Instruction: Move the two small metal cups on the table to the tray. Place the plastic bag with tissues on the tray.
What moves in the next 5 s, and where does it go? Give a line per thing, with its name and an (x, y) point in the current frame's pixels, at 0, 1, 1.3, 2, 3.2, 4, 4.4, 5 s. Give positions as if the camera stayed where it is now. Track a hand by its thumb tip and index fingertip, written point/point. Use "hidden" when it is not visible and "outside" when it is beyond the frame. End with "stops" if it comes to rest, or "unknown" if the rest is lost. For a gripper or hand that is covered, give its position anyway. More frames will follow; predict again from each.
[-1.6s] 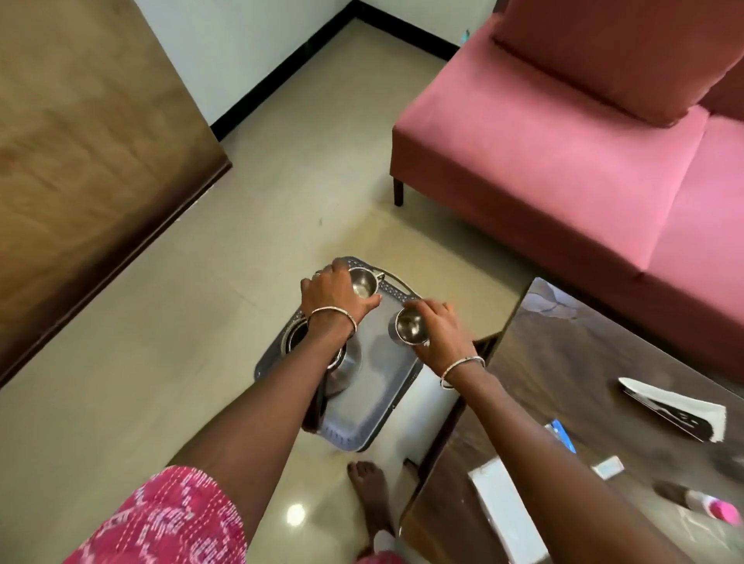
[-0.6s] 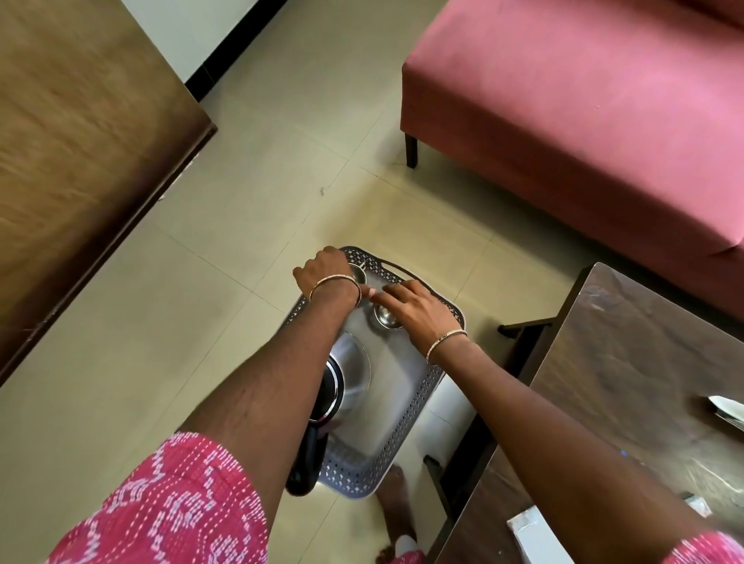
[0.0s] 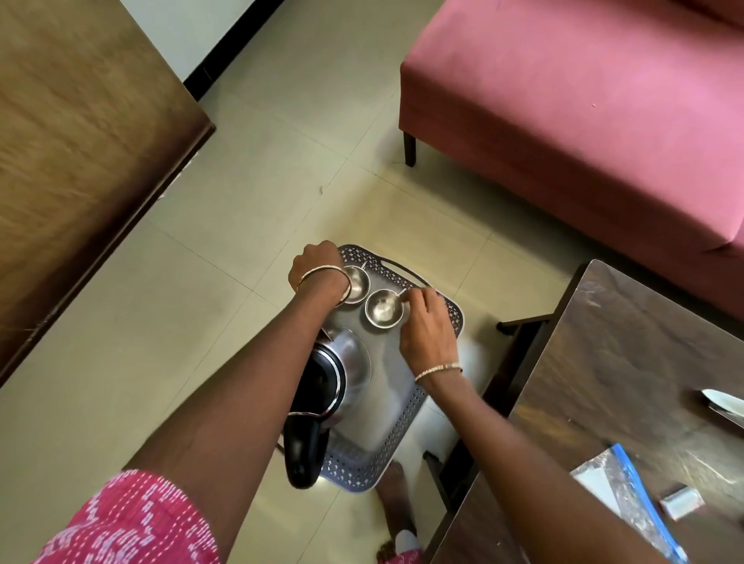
plastic zip bag with tissues: (616, 498) (616, 498) (616, 498) (616, 498) (627, 559) outside outside outside
left hand: (324, 269)/(321, 260) (305, 254)/(316, 248) (383, 361)/(393, 354) outside outside outside unknown
right hand: (414, 322)/(404, 301) (435, 352)/(430, 349) (513, 441)/(499, 431) outside outside outside unknown

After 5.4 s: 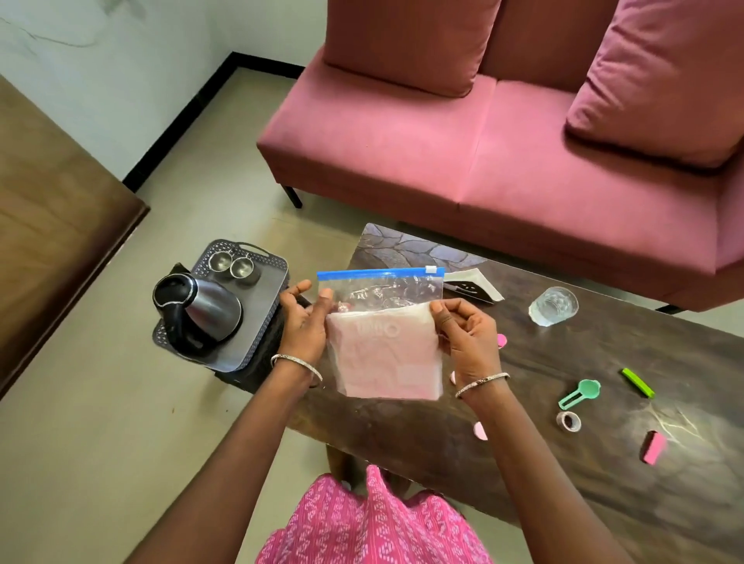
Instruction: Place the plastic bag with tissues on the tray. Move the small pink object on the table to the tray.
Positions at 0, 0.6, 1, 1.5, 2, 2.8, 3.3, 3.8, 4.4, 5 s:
plastic zip bag with tissues: (384, 337) (343, 322) (278, 277) (221, 255) (228, 269) stops
small light pink round container: (453, 378) (453, 378) (453, 378) (453, 378) (453, 378) (453, 378) (453, 378) (453, 378) (463, 379) (383, 366)
small light pink round container: (480, 430) (480, 430) (480, 430) (480, 430) (480, 430) (480, 430) (480, 430) (480, 430) (482, 430) (440, 371)
left hand: (325, 288)/(312, 285) (299, 302)/(294, 282) (233, 263)/(229, 256) (185, 229)/(190, 225) (188, 253)/(192, 248) (181, 228)/(184, 221) (335, 312)/(341, 307) (430, 380)/(437, 376) (461, 390)/(464, 365) (394, 372)/(381, 359)
right hand: (432, 304)/(429, 308) (370, 308)/(370, 270) (300, 263)/(305, 256) (243, 245)/(244, 247) (245, 258)/(245, 259) (285, 265)/(283, 265) (409, 332)/(402, 330) (518, 427)/(515, 421) (476, 437)/(483, 419) (430, 376)/(442, 365)

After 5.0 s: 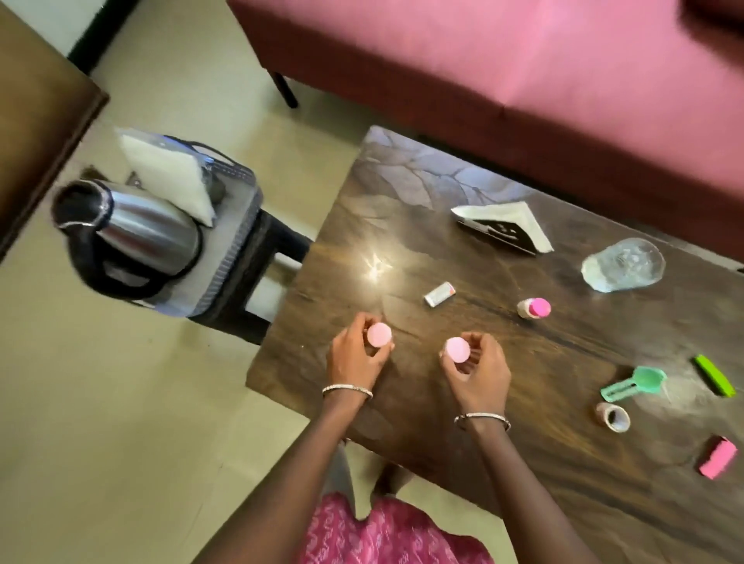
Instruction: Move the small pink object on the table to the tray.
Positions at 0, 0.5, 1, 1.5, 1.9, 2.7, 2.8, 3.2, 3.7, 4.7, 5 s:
small light pink round container: (379, 335) (218, 230) (241, 200) (239, 197) stops
small light pink round container: (457, 349) (286, 255) (244, 188) (252, 196) stops
small white box: (439, 294) (439, 294) (439, 294) (439, 294) (439, 294) (439, 294) (439, 294) (444, 295) (447, 297) (221, 226) (229, 216)
small white bottle with bright pink cap: (534, 308) (534, 308) (534, 308) (534, 308) (534, 308) (534, 308) (534, 308) (534, 308) (533, 311) (284, 234) (246, 210)
left hand: (392, 345)/(376, 326) (227, 238)/(215, 221) (230, 202)/(235, 195) (240, 206)/(236, 183) (219, 219)/(231, 206) (319, 257)/(327, 247) (358, 270)/(363, 264) (448, 305)/(433, 291) (452, 303)/(441, 297) (221, 229)/(214, 230) (222, 219)/(219, 220)
right hand: (442, 355)/(460, 341) (280, 266)/(285, 246) (243, 192)/(244, 179) (251, 201)/(258, 192) (253, 206)/(258, 195) (409, 309)/(406, 303) (444, 325)/(441, 317) (533, 341)/(550, 330) (520, 316)/(534, 303) (274, 238)/(292, 225) (238, 216)/(252, 207)

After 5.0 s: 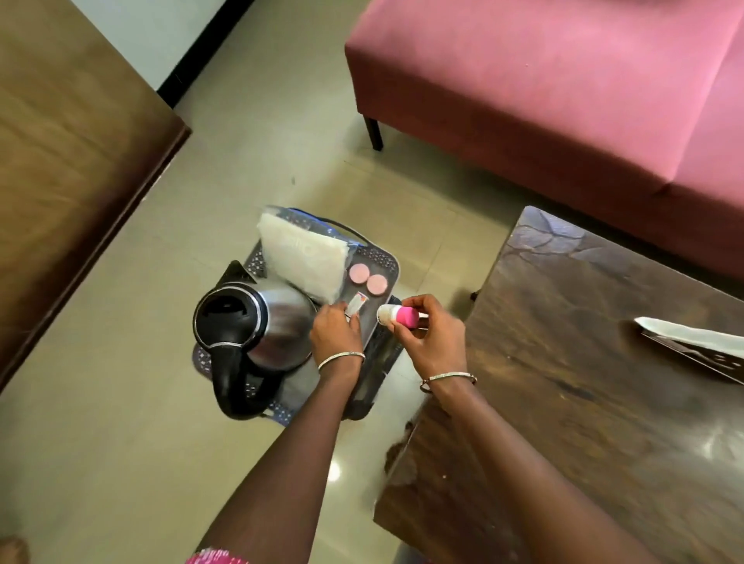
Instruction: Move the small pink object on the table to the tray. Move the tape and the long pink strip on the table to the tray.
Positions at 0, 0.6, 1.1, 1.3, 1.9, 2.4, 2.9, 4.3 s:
small white bottle with bright pink cap: (398, 315) (366, 303) stops
left hand: (353, 312)/(346, 310) (347, 305)/(341, 303) (335, 322)/(339, 314) (345, 343)/(349, 333) (553, 455)/(564, 446) outside outside outside
right hand: (389, 322)/(403, 310) (363, 306)/(368, 295) (367, 307)/(369, 286) (389, 331)/(398, 312) (634, 513)/(630, 502) outside outside outside

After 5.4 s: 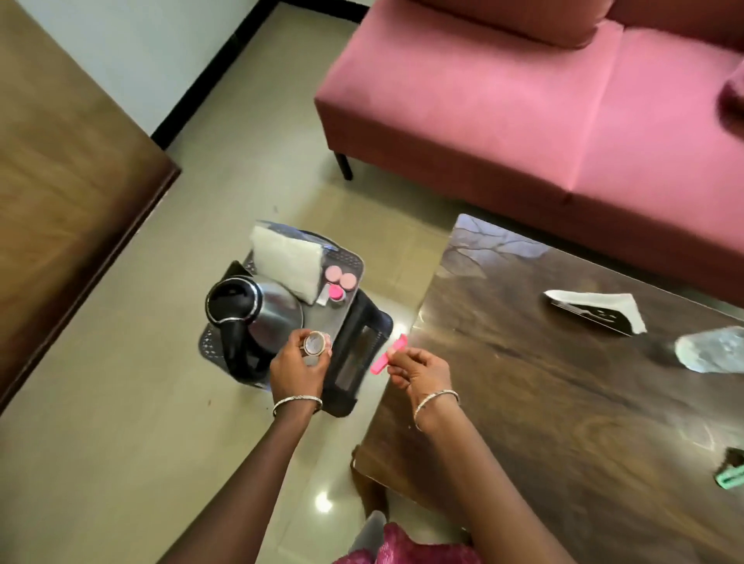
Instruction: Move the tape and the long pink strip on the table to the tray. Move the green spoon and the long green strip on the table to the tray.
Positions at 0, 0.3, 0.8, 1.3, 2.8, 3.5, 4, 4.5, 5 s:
small roll of tape: (313, 343) (321, 322) (320, 312) stops
long pink strip: (389, 354) (344, 324) (336, 320) (331, 325) hidden hidden hidden (330, 328) (330, 328)
long green strip: outside outside outside outside outside outside (662, 461) (439, 380) (329, 319)
green plastic spoon: (731, 477) (731, 477) (731, 477) (731, 477) (731, 477) (734, 465) (586, 421) (350, 380) (308, 352)
left hand: (330, 349)/(315, 339) (323, 330)/(318, 315) (313, 317)/(312, 301) (316, 331)/(316, 317) outside/(731, 468) (739, 476)/(735, 471) (594, 445)/(591, 438) (349, 400)/(342, 395) (297, 364)/(296, 362)
right hand: (387, 355)/(391, 356) (347, 311)/(347, 321) (337, 303)/(345, 311) (336, 310)/(341, 316) outside outside (662, 475)/(664, 469) (454, 399)/(451, 390) (342, 311)/(334, 307)

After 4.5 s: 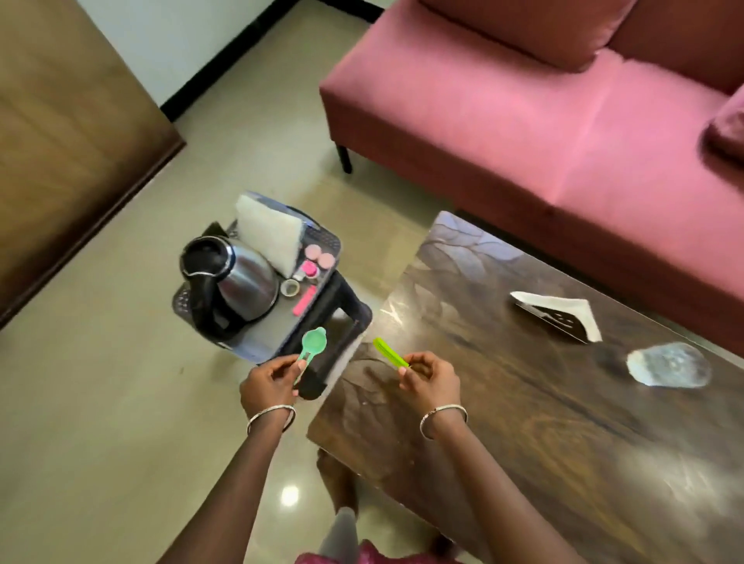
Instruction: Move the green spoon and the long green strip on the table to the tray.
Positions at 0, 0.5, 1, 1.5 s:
long green strip: (392, 355) (297, 289) (301, 300) (300, 297)
green plastic spoon: (310, 348) (269, 315) stops
left hand: (304, 364)/(300, 359) (264, 329)/(263, 328) stops
right hand: (404, 374)/(403, 365) (313, 284)/(307, 280) (312, 278)/(313, 273) (317, 281)/(312, 280)

